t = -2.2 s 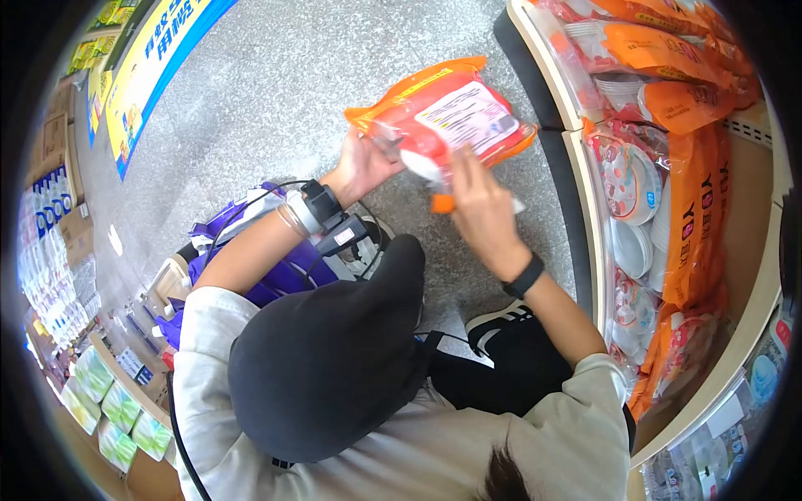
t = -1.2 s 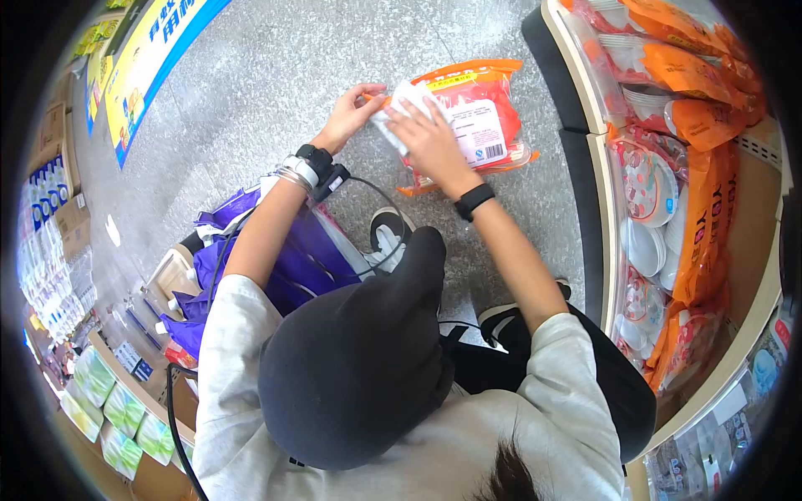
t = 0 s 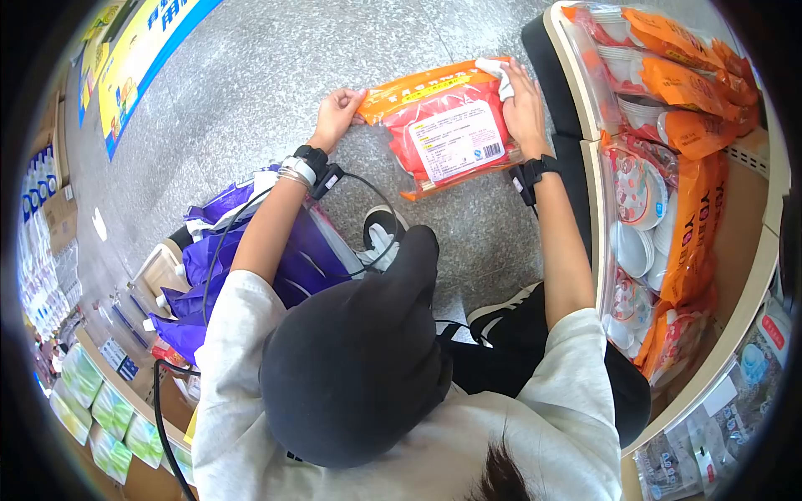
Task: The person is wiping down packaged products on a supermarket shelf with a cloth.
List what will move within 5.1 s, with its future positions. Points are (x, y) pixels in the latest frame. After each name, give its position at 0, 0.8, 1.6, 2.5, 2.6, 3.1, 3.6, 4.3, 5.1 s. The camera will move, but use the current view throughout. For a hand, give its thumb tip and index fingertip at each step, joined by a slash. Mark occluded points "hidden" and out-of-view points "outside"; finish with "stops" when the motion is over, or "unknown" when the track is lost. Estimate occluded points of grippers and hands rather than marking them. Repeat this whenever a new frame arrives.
white wiping cloth: (499, 76) (482, 86) (427, 158) (447, 181) (452, 177) (361, 208) (497, 70) (502, 162) (412, 186)
left hand: (365, 91)/(363, 101) (363, 93)/(363, 100) (368, 93)/(365, 97) (395, 115)/(412, 104) (405, 118)/(416, 107) (408, 123)/(416, 109) (410, 124)/(416, 109) (431, 136)/(417, 112) (432, 135)/(418, 111)
right hand: (515, 94)/(503, 63) (466, 113)/(450, 82) (438, 173)/(429, 147) (440, 197)/(434, 174) (449, 188)/(442, 169) (369, 193)/(339, 164) (507, 88)/(507, 58) (503, 183)/(507, 155) (399, 214)/(382, 191)

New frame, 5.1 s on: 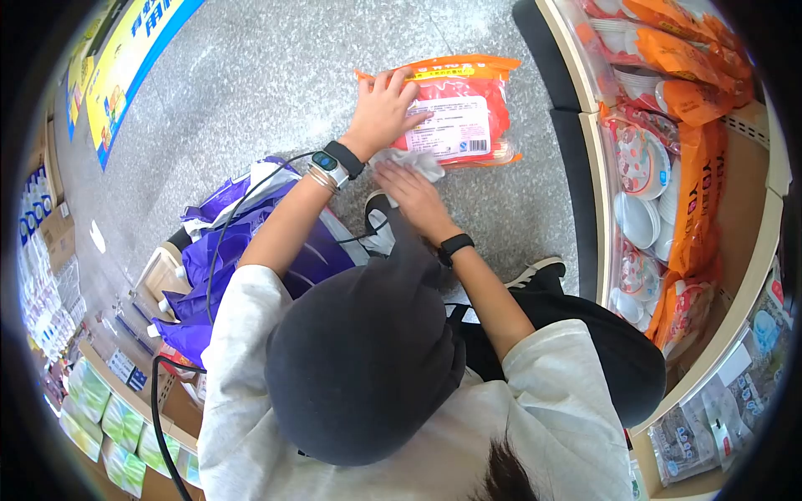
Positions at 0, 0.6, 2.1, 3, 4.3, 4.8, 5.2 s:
orange pack of disposable tableware: (446, 114) (450, 107) (457, 111) (444, 114) (483, 103) (531, 113) (504, 114)
white wiping cloth: (411, 167) (477, 120) (419, 94) (467, 54) (441, 140) (606, 167) (589, 200)
left hand: (428, 113)/(413, 90) (397, 84)/(394, 78) (385, 88)/(383, 87) (384, 83)/(380, 89) (443, 72)/(448, 81) (478, 57)/(484, 40) (402, 38)/(435, 47)
right hand: (400, 195)/(381, 173) (461, 145)/(449, 104) (427, 127)/(404, 112) (465, 81)/(448, 63) (425, 137)/(457, 101) (577, 135)/(590, 127) (617, 149)/(617, 127)

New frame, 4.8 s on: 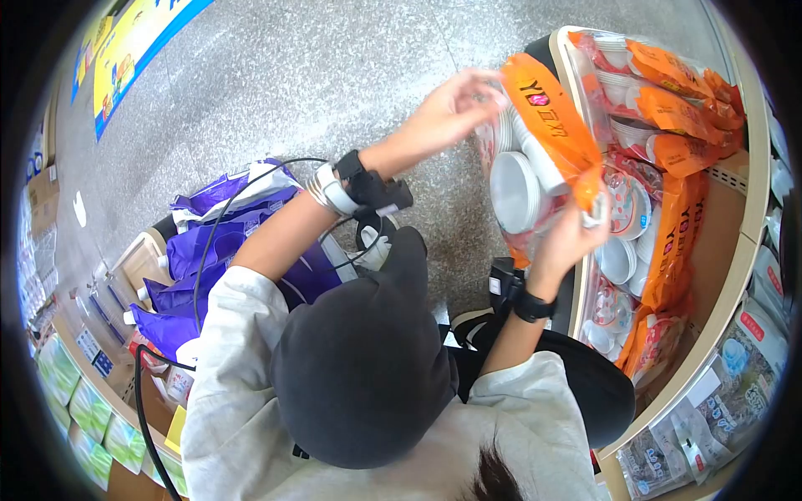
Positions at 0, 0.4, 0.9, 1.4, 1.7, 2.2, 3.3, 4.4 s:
orange pack of disposable tableware: (536, 157) (511, 154) (471, 162) (461, 159) (453, 159) (456, 154) (459, 164) (670, 276)
white wiping cloth: (595, 210) (577, 238) (545, 172) (514, 170) (517, 101) (482, 119) (501, 209) hidden
left hand: (500, 101)/(504, 83) (431, 68)/(454, 81) (436, 111)/(446, 128) (408, 102)/(413, 108) (406, 101)/(410, 104) (404, 102)/(404, 100) (405, 176)/(407, 159) (704, 252)/(715, 227)
right hand: (573, 180)/(585, 173) (608, 196)/(609, 175) (539, 150)/(530, 147) (516, 158)/(532, 139) (518, 109)/(525, 93) (477, 143)/(470, 120) (497, 199)/(505, 199) (679, 361)/(678, 350)

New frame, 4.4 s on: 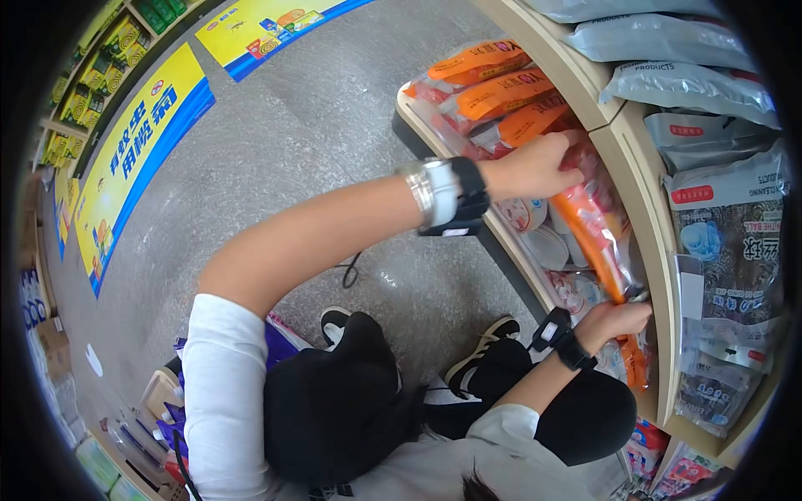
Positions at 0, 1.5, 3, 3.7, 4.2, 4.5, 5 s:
orange pack of disposable tableware: (594, 225) (592, 207) stops
white wiping cloth: hidden (571, 262) (559, 224) (493, 212) (437, 302) (592, 402) (700, 378)
left hand: (588, 178)/(592, 148) (545, 191)/(545, 165) (584, 191)/(578, 194) (541, 185)/(545, 156) (538, 228)/(555, 228) (587, 278)/(600, 280) (681, 258)/(704, 243)
right hand: (660, 290)/(657, 282) (573, 254)/(589, 251) (530, 230)/(554, 205) (480, 233)/(495, 202) (448, 300)/(440, 270) (601, 403)/(614, 380) (696, 379)/(715, 366)

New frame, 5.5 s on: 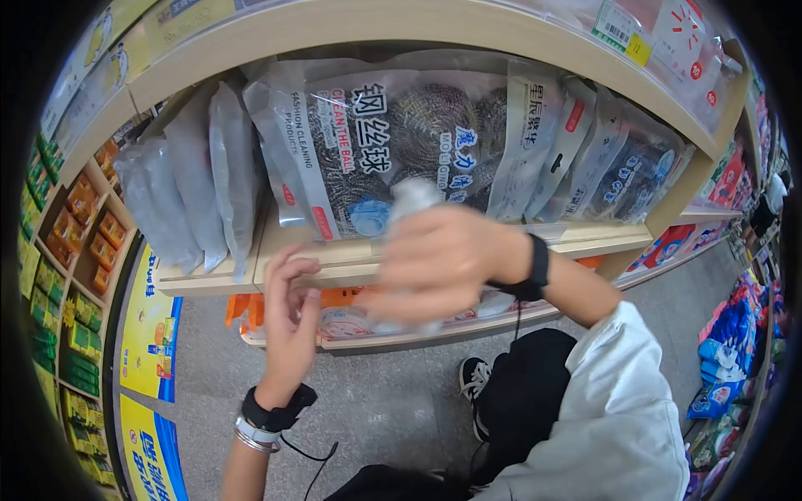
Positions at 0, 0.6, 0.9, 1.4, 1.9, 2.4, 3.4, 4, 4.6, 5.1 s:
white wiping cloth: (414, 204) (571, 212) (561, 207) (609, 233) (350, 372) (200, 431) (319, 357) (326, 379) (325, 377) (310, 445)
gray bag of steel wool scourers: (411, 144) (411, 148) (435, 141) (455, 179) (209, 379) (209, 492) (320, 402) (330, 422) (328, 426) (333, 418)
left hand: (314, 293)/(313, 262) (321, 202)/(292, 172) (326, 208)/(305, 181) (283, 270)/(250, 224) (196, 474)/(176, 461) outside (323, 457)/(305, 452) (345, 469)/(341, 470) (321, 466)/(320, 470) (322, 471)/(321, 474)
right hand: (393, 299)/(377, 294) (563, 189)/(576, 178) (548, 187)/(559, 180) (589, 212)/(599, 198) (278, 372)/(281, 333) (185, 433)/(186, 428) (314, 353)/(309, 351) (321, 384)/(312, 363) (326, 378)/(322, 373) (328, 442)/(306, 452)

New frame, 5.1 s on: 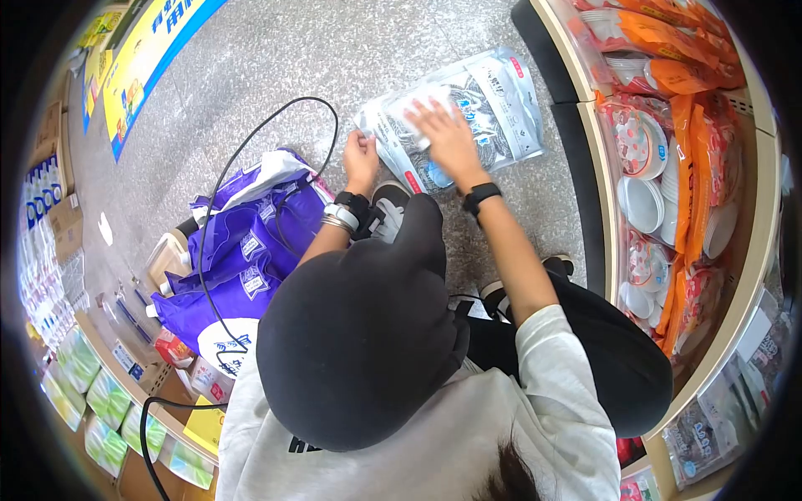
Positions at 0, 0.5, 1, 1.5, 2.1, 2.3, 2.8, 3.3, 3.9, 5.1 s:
white wiping cloth: (420, 113) (499, 89) (391, 117) (393, 122) (423, 162) (435, 174) (445, 197) (388, 84) (452, 166) (448, 135)
left hand: (373, 136)/(365, 135) (374, 136)/(366, 133) (377, 143)/(367, 135) (362, 128)/(360, 131) (362, 130)/(360, 130) (364, 130)/(361, 132) (364, 131)/(361, 132) (365, 127)/(361, 128) (366, 130)/(361, 130) (419, 155)/(418, 135)
right hand: (436, 134)/(406, 112) (481, 101)/(481, 70) (385, 145)/(373, 120) (386, 149)/(372, 125) (415, 192)/(400, 170) (421, 209)/(408, 185) (449, 237)/(439, 223) (391, 107)/(368, 85) (457, 199)/(434, 179) (461, 163)/(440, 142)

